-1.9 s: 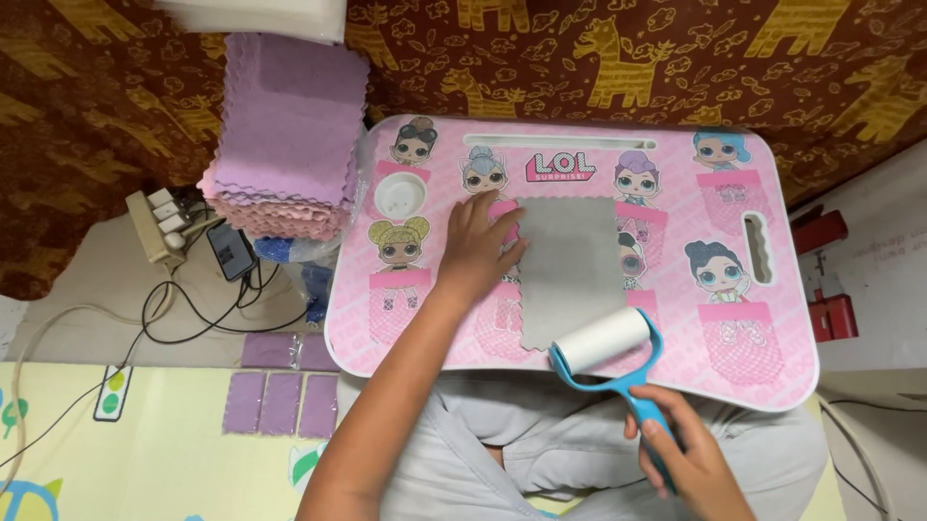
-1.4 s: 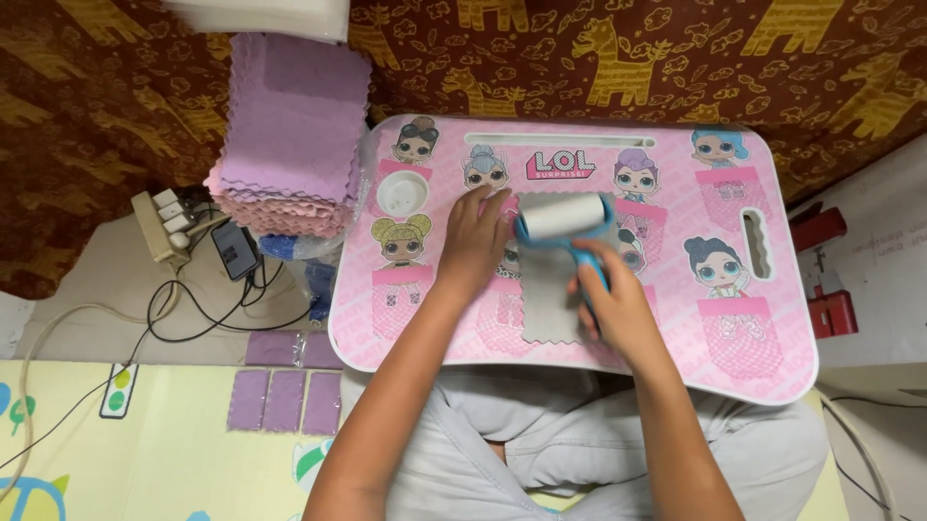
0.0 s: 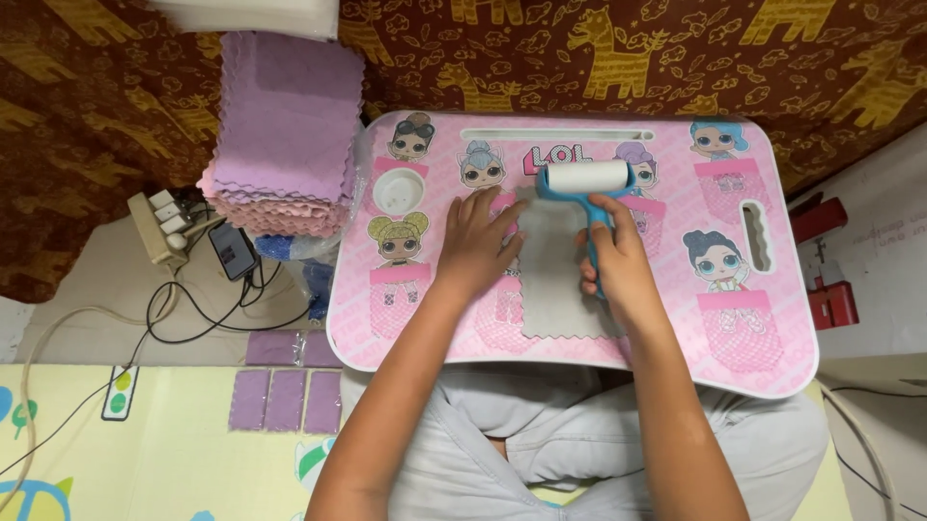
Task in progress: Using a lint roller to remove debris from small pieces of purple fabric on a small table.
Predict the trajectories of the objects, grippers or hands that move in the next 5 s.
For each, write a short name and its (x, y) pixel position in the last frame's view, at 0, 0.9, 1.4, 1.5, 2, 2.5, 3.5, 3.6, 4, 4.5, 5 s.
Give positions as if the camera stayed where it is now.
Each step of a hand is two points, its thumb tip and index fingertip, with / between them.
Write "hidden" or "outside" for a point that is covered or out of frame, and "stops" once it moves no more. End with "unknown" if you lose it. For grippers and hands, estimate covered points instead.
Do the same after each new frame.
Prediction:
blue-handled lint roller: (588, 187) (572, 290) (590, 317) (604, 338) (563, 237) (571, 243) (600, 195) (603, 219) (637, 344) (543, 270) (618, 340)
left hand: (521, 234)/(525, 203) (521, 233)/(522, 204) (520, 232)/(524, 207) (520, 233)/(524, 208) (507, 217)/(510, 191) (503, 212)/(511, 187) (529, 242)/(528, 212) (527, 243)/(526, 215) (529, 243)/(525, 215) (512, 234)/(521, 215) (525, 239)/(524, 214)
right hand: (597, 224)/(590, 200) (622, 325)/(595, 311) (632, 375)/(613, 348) (642, 405)/(624, 373) (585, 278)/(573, 258) (594, 290)/(582, 267) (609, 227)/(598, 214) (614, 263)/(604, 247) (679, 412)/(659, 394) (592, 298)/(570, 298) (652, 411)/(633, 391)

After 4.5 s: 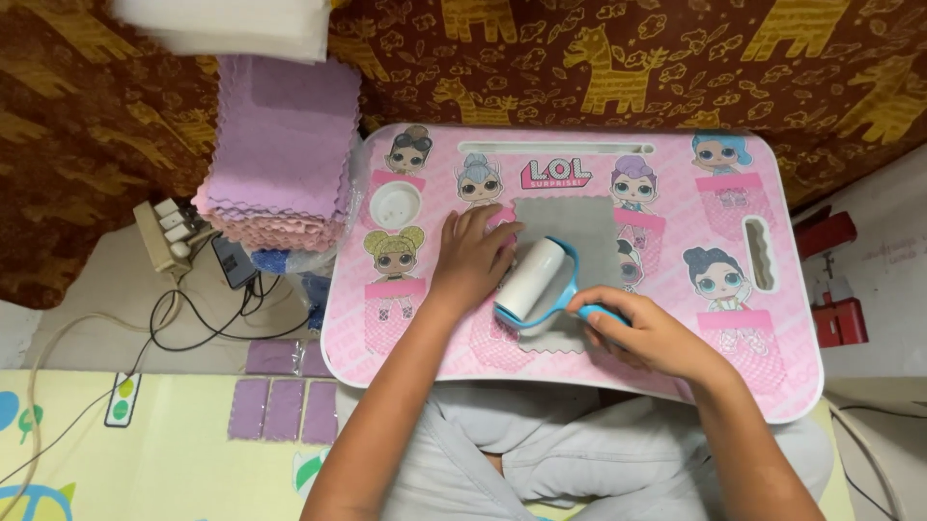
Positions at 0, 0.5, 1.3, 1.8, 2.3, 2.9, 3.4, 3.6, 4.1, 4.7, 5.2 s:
blue-handled lint roller: (540, 285) (618, 356) (569, 247) (610, 323) (595, 204) (663, 338) outside outside outside outside hidden
left hand: (510, 247)/(520, 228) (523, 253)/(522, 227) (495, 231)/(504, 198) (526, 254)/(528, 225) (525, 254)/(527, 222) (525, 253)/(525, 222) (527, 256)/(529, 225) (528, 252)/(528, 223) (522, 255)/(524, 217) (520, 203)/(519, 190) (515, 197)/(517, 198)
right hand: (589, 315)/(567, 314) (652, 431)/(633, 409) (590, 292)/(578, 278) (619, 391)/(609, 362) (602, 244)/(591, 224) (696, 449)/(684, 402) outside outside (525, 307)/(505, 310) (626, 212)/(623, 191) (618, 201)/(619, 192)

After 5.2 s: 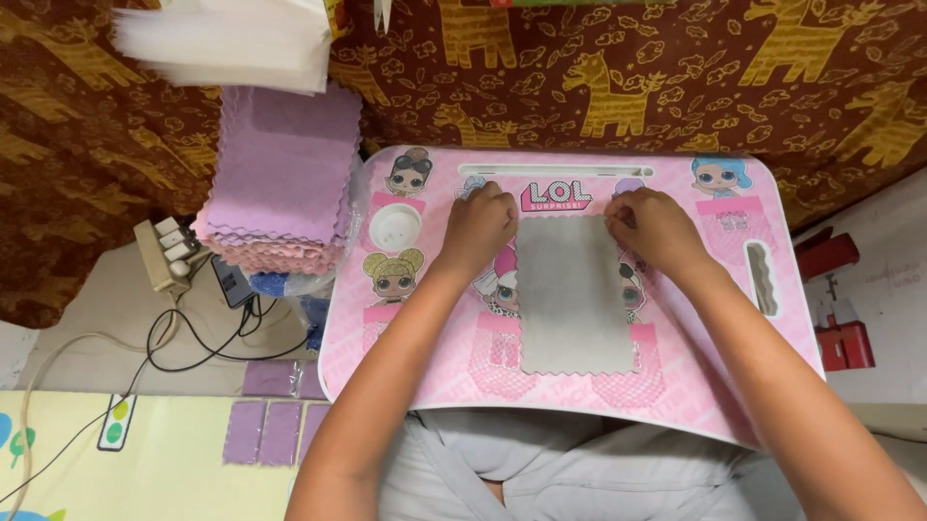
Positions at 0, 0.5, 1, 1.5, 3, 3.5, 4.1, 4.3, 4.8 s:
purple and grey scalloped cloth: (571, 292) (567, 284) (576, 316) (578, 328) (569, 329) (571, 327) (561, 310) stops
left hand: (507, 220)/(510, 221) (506, 208)/(508, 210) (518, 279)/(514, 274) (511, 333)/(508, 332) (505, 357)/(517, 348) (515, 356)/(523, 353) (500, 297)/(519, 275) (509, 304)/(517, 274) (529, 345)/(523, 269)
right hand: (610, 224)/(611, 215) (623, 214)/(616, 196) (647, 296)/(645, 289) (638, 349)/(631, 346) (634, 376)/(625, 363) (623, 384)/(614, 380) (541, 398)/(520, 375) (538, 384)/(521, 365) (609, 53)/(571, 30)

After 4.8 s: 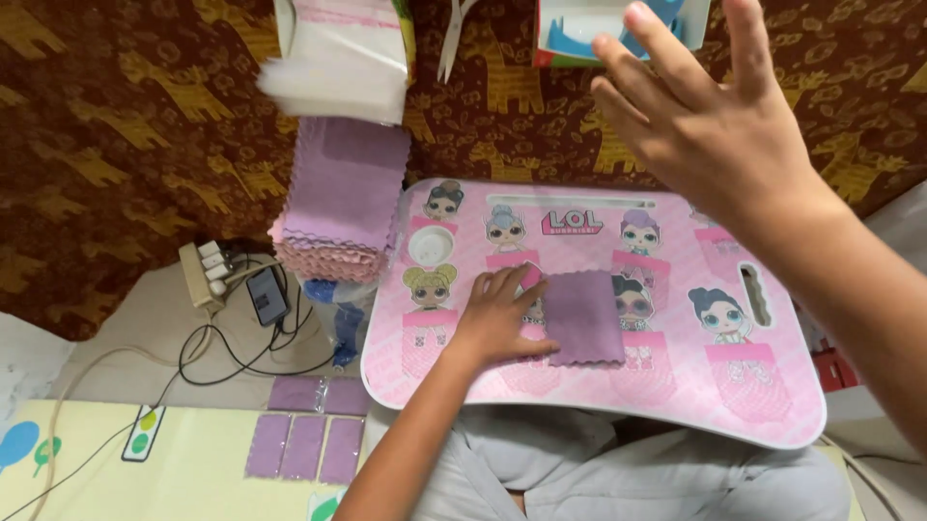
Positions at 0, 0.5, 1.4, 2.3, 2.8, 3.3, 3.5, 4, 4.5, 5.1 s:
blue-handled lint roller: (608, 39) outside (621, 309) (628, 344) (612, 278) (645, 361) (615, 323) (589, 297) (632, 349) (621, 316)
left hand: (554, 349)/(547, 283) (554, 347)/(546, 285) (552, 351)/(544, 286) (547, 347)/(545, 282) (547, 345)/(541, 283) (546, 346)/(542, 284) (547, 347)/(543, 275) (548, 348)/(537, 264) (549, 348)/(547, 290) (546, 348)/(544, 288)
right hand: (630, 99)/(603, 82) (703, 46)/(665, 10) (660, 365)/(643, 332) (644, 410)/(642, 375) (626, 323)/(621, 297) (693, 424)/(679, 392) (663, 372)/(641, 343) (633, 339)/(612, 316) (660, 419)/(652, 381) (636, 376)/(634, 342)

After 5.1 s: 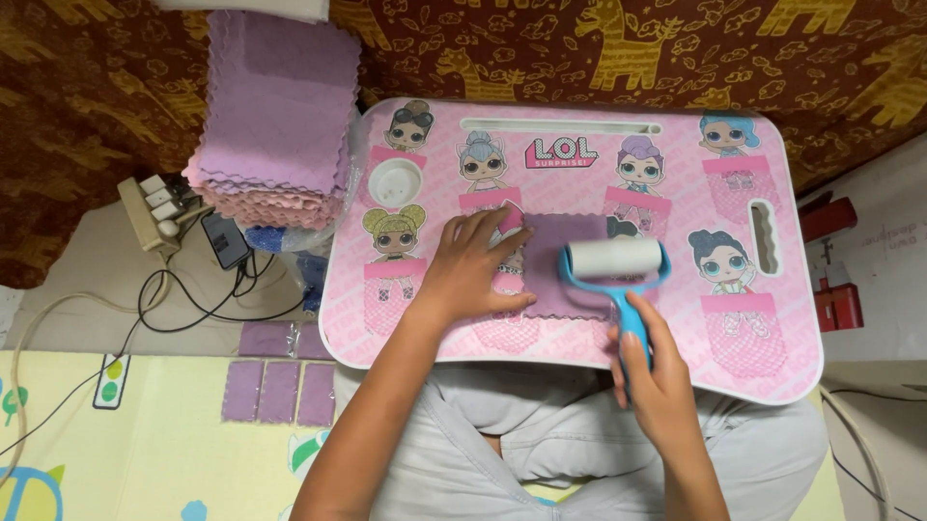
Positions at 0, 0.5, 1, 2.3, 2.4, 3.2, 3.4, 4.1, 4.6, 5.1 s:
blue-handled lint roller: (616, 269) (596, 264) (599, 271) (624, 312) (607, 293) (616, 324) (610, 290) (622, 313) (575, 251) (591, 278)
left hand: (530, 300)/(530, 233) (530, 300)/(524, 216) (531, 296)/(523, 216) (535, 307)/(526, 220) (535, 308)/(524, 213) (528, 293)/(529, 237) (530, 295)/(528, 237) (529, 297)/(528, 235) (531, 299)/(519, 206) (531, 299)/(524, 218)
right hand: (628, 336)/(628, 296) (632, 316)/(616, 287) (643, 327)/(628, 292) (676, 377)/(657, 339) (650, 353)/(634, 318) (644, 404)/(638, 360) (620, 368)/(624, 326) (641, 389)/(642, 345) (615, 298)/(598, 270) (634, 340)/(616, 305)

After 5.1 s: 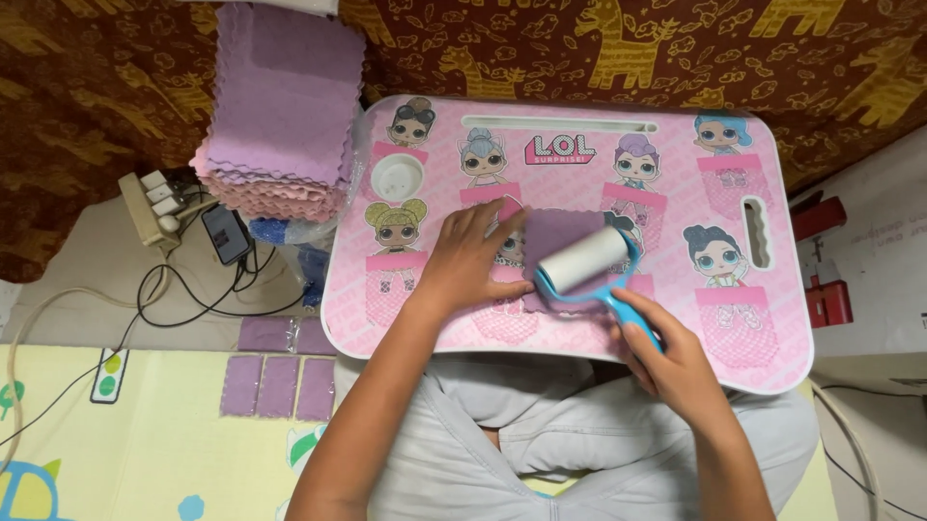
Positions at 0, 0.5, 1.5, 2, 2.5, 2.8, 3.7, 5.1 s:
blue-handled lint roller: (589, 269) (602, 295) (594, 284) (572, 241) (607, 314) (600, 239) (645, 325) (728, 247)
purple and grey scalloped cloth: (562, 258) (562, 258) (562, 258) (562, 258) (562, 258) (562, 258) (562, 258) (597, 242)
left hand: (530, 291)/(524, 211) (527, 281)/(530, 230) (536, 312)/(522, 210) (533, 300)/(521, 202) (528, 289)/(532, 230) (527, 290)/(528, 233) (530, 260)/(536, 226) (545, 245)/(551, 239)
right hand: (631, 329)/(614, 296) (663, 332)/(637, 313) (622, 343)/(614, 307) (597, 296)/(587, 267) (622, 392)/(620, 348) (605, 296)/(608, 260) (673, 413)/(669, 368) (730, 318)/(736, 284)

